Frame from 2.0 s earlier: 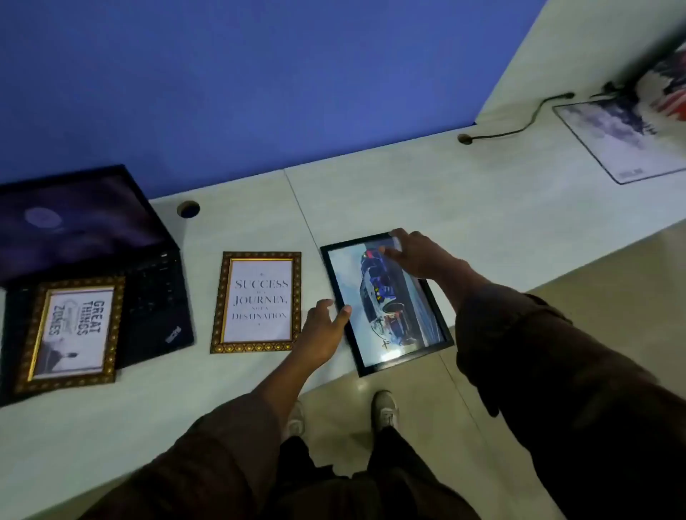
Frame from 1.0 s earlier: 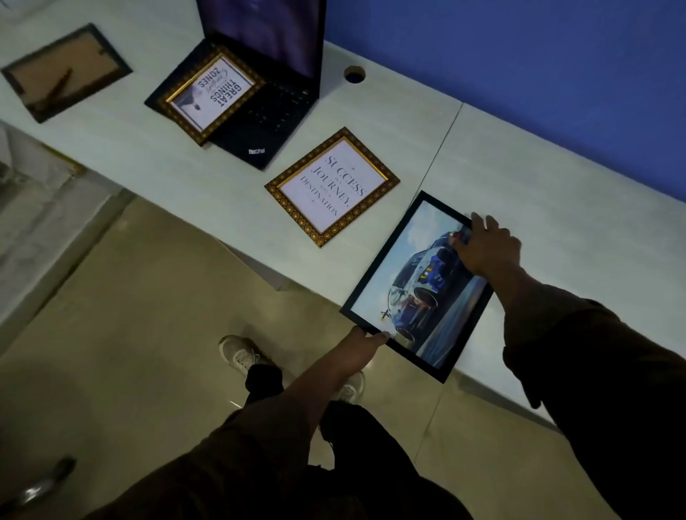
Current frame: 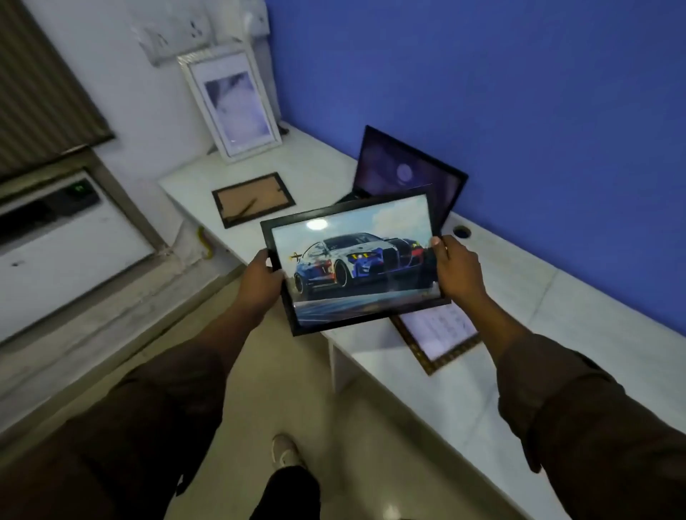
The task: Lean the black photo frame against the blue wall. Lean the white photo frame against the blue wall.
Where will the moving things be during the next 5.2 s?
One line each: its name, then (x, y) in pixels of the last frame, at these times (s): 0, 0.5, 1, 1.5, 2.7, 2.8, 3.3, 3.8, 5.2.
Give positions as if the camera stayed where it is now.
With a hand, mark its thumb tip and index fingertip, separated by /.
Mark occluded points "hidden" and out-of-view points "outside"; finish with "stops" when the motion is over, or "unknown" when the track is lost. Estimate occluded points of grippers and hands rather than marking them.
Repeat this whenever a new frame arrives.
black photo frame with car picture: (356, 261) (278, 173) (273, 115) (302, 110) (356, 144) (358, 143) (353, 143) (341, 125) (346, 127)
left hand: (279, 277)/(281, 260) (180, 160)/(178, 139) (193, 94)/(194, 95) (237, 81)/(241, 85) (311, 104)/(309, 111) (312, 104)/(309, 111) (312, 106)/(311, 110) (290, 99)/(285, 104) (209, 113)/(214, 117)
right hand: (436, 237)/(434, 251) (335, 155)/(341, 172) (320, 89)/(331, 91) (332, 86)/(347, 96) (363, 128)/(378, 139) (362, 126)/(378, 137) (363, 128)/(376, 136) (352, 100)/(372, 93) (266, 85)/(269, 93)

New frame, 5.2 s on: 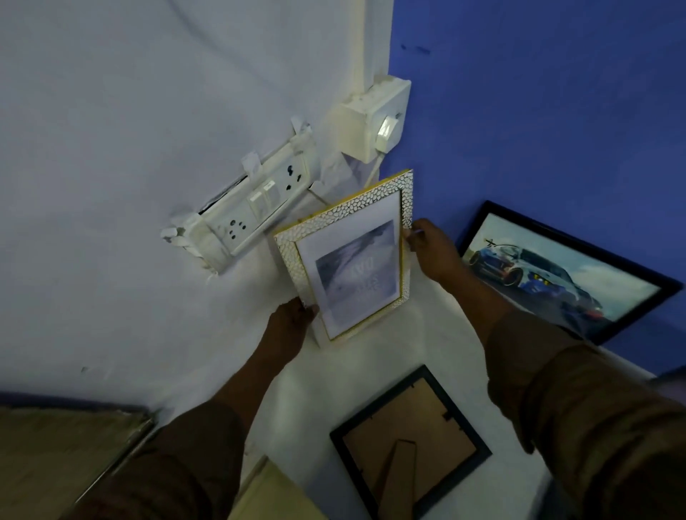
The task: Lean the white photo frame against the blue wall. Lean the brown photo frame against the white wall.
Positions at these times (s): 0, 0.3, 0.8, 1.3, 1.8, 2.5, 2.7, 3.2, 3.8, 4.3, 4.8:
white patterned "Small Steps" photo frame: (352, 261) (399, 283) (584, 468) outside hidden hidden hidden outside outside stops
left hand: (314, 307)/(317, 303) (335, 302)/(343, 302) (545, 454)/(534, 450) outside outside unknown
right hand: (407, 231)/(408, 240) (477, 273)/(472, 275) outside unknown

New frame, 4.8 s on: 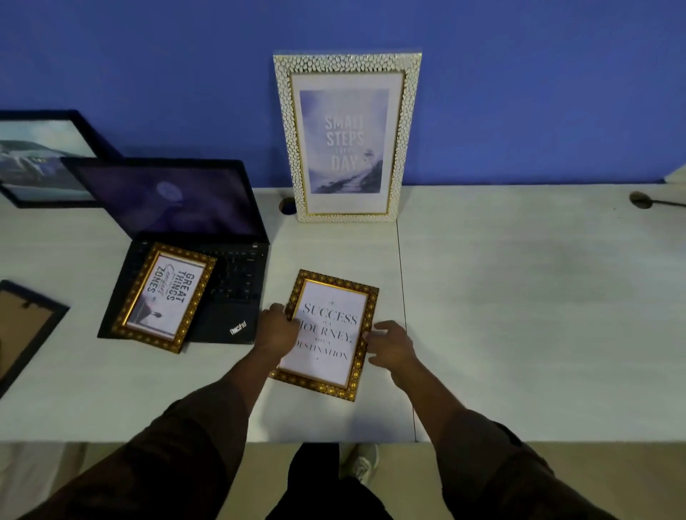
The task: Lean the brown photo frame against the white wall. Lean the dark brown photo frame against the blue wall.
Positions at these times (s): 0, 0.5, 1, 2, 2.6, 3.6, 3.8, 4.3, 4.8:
brown "Success is a Journey" photo frame: (326, 333) (320, 348) (127, 345) outside outside outside stops
dark brown "Stay Focused" photo frame: (19, 332) (19, 332) (19, 332) (19, 332) (19, 332) (19, 332) (19, 332) (19, 332) (10, 355)
left hand: (295, 321)/(283, 315) (268, 349)/(270, 343) (35, 378)/(43, 374) outside outside outside outside outside outside
right hand: (362, 337)/(371, 332) (362, 337)/(361, 350) (161, 320)/(167, 336) outside outside outside outside outside (22, 316)/(47, 304)

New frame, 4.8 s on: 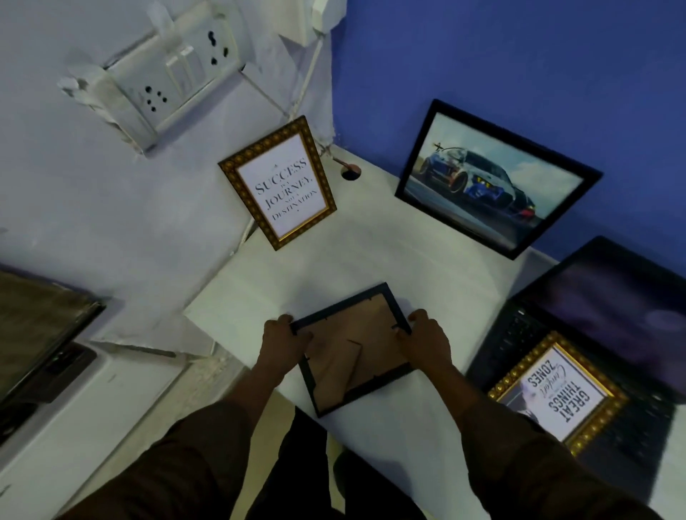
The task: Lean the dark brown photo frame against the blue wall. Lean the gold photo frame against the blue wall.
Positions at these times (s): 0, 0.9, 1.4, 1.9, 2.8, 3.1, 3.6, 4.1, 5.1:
dark brown "Stay Focused" photo frame: (353, 347) (375, 313) (445, 362) outside outside outside outside stops
left hand: (309, 335)/(292, 324) (356, 378)/(357, 319) (406, 365)/(418, 351) outside outside outside outside outside (559, 426)/(540, 418)
right hand: (396, 329)/(410, 323) (417, 298)/(414, 314) (549, 382)/(530, 392) outside outside outside outside outside (634, 485)/(626, 477)

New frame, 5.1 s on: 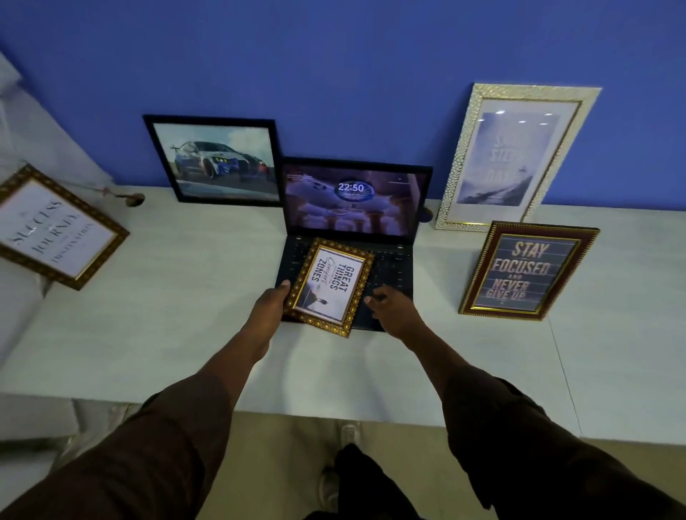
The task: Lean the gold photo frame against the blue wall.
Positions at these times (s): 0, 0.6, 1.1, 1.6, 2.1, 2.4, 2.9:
gold "Great Things" photo frame: (330, 286) (327, 283) (271, 291) (140, 280) (140, 276) (153, 257) (166, 257)
left hand: (288, 284)/(296, 292) (301, 273)/(310, 286) (218, 268)/(224, 271) (65, 300)/(82, 302) (45, 268)/(110, 270) (78, 251)/(124, 248) (107, 260)/(136, 256)
right hand: (364, 299)/(372, 300) (351, 288)/(352, 285) (290, 262)/(280, 257) (170, 238)/(173, 257) (151, 216)/(154, 236) (171, 198)/(161, 223) (191, 202)/(179, 220)

